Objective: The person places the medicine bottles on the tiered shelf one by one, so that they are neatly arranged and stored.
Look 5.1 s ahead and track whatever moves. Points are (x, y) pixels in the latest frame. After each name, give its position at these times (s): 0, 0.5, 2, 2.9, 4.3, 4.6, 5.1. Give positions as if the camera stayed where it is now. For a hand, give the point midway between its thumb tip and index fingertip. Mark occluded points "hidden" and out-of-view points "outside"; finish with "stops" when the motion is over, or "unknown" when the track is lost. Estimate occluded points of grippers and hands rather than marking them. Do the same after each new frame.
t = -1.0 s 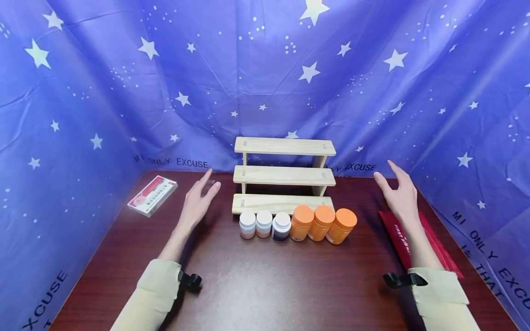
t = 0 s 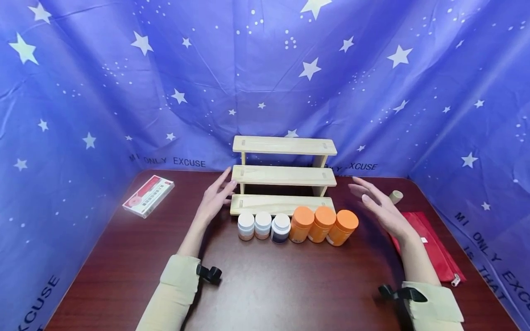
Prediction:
orange medicine bottle: (342, 228) (342, 228) (344, 227) (354, 218) (334, 158) (322, 146) (305, 132)
right hand: (363, 188) (353, 204) (352, 221) (364, 211) (342, 145) (330, 132) (310, 116)

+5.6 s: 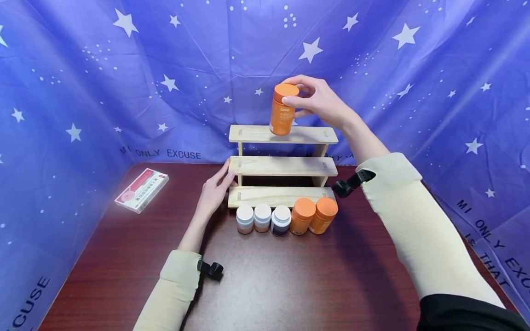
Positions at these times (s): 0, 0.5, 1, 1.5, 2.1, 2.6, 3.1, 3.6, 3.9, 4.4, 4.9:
orange medicine bottle: (283, 109) (271, 113) (263, 114) stops
right hand: (286, 92) (272, 96) (263, 97) (260, 100) (261, 104) (275, 113) (300, 127) (314, 144) (317, 158) (324, 184) (328, 198)

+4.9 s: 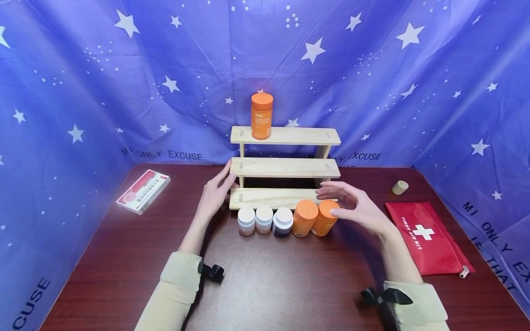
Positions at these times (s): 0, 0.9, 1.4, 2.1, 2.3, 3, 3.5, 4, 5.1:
orange medicine bottle: (325, 218) (326, 218) (326, 218) (335, 209) (338, 205) (337, 182) (326, 151) (316, 129) (291, 116)
right hand: (330, 200) (329, 215) (328, 214) (340, 202) (344, 196) (344, 168) (333, 136) (323, 112) (293, 100)

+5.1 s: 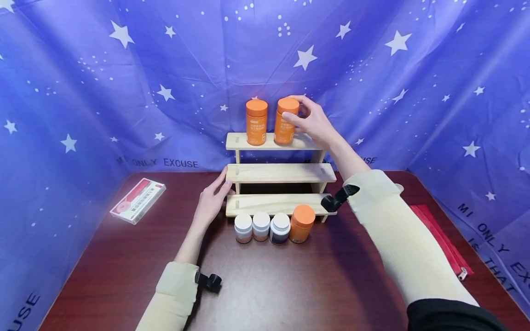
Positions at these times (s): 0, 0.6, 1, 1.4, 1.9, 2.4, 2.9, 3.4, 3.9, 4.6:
right hand: (287, 106) (287, 109) (287, 109) (288, 110) (301, 112) (317, 131) (324, 165) (317, 192) (309, 210) (302, 219)

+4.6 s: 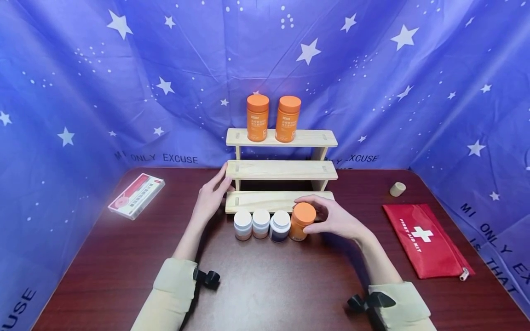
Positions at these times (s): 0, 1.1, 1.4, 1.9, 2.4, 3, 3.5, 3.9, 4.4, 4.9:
orange medicine bottle: (301, 222) (303, 220) (305, 216) (310, 204) (313, 181) (319, 153) (323, 128) (320, 118) stops
right hand: (303, 217) (305, 215) (308, 211) (313, 196) (316, 171) (323, 140) (327, 114) (324, 102) (324, 101) (321, 105)

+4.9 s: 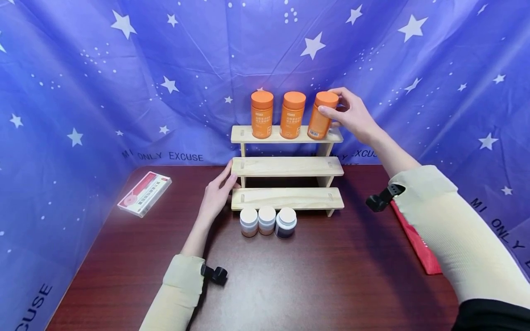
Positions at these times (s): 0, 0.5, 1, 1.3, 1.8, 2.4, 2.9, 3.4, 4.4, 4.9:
right hand: (326, 100) (325, 101) (325, 102) (324, 102) (330, 92) (354, 100) (354, 134) (342, 165) (300, 202) (291, 214)

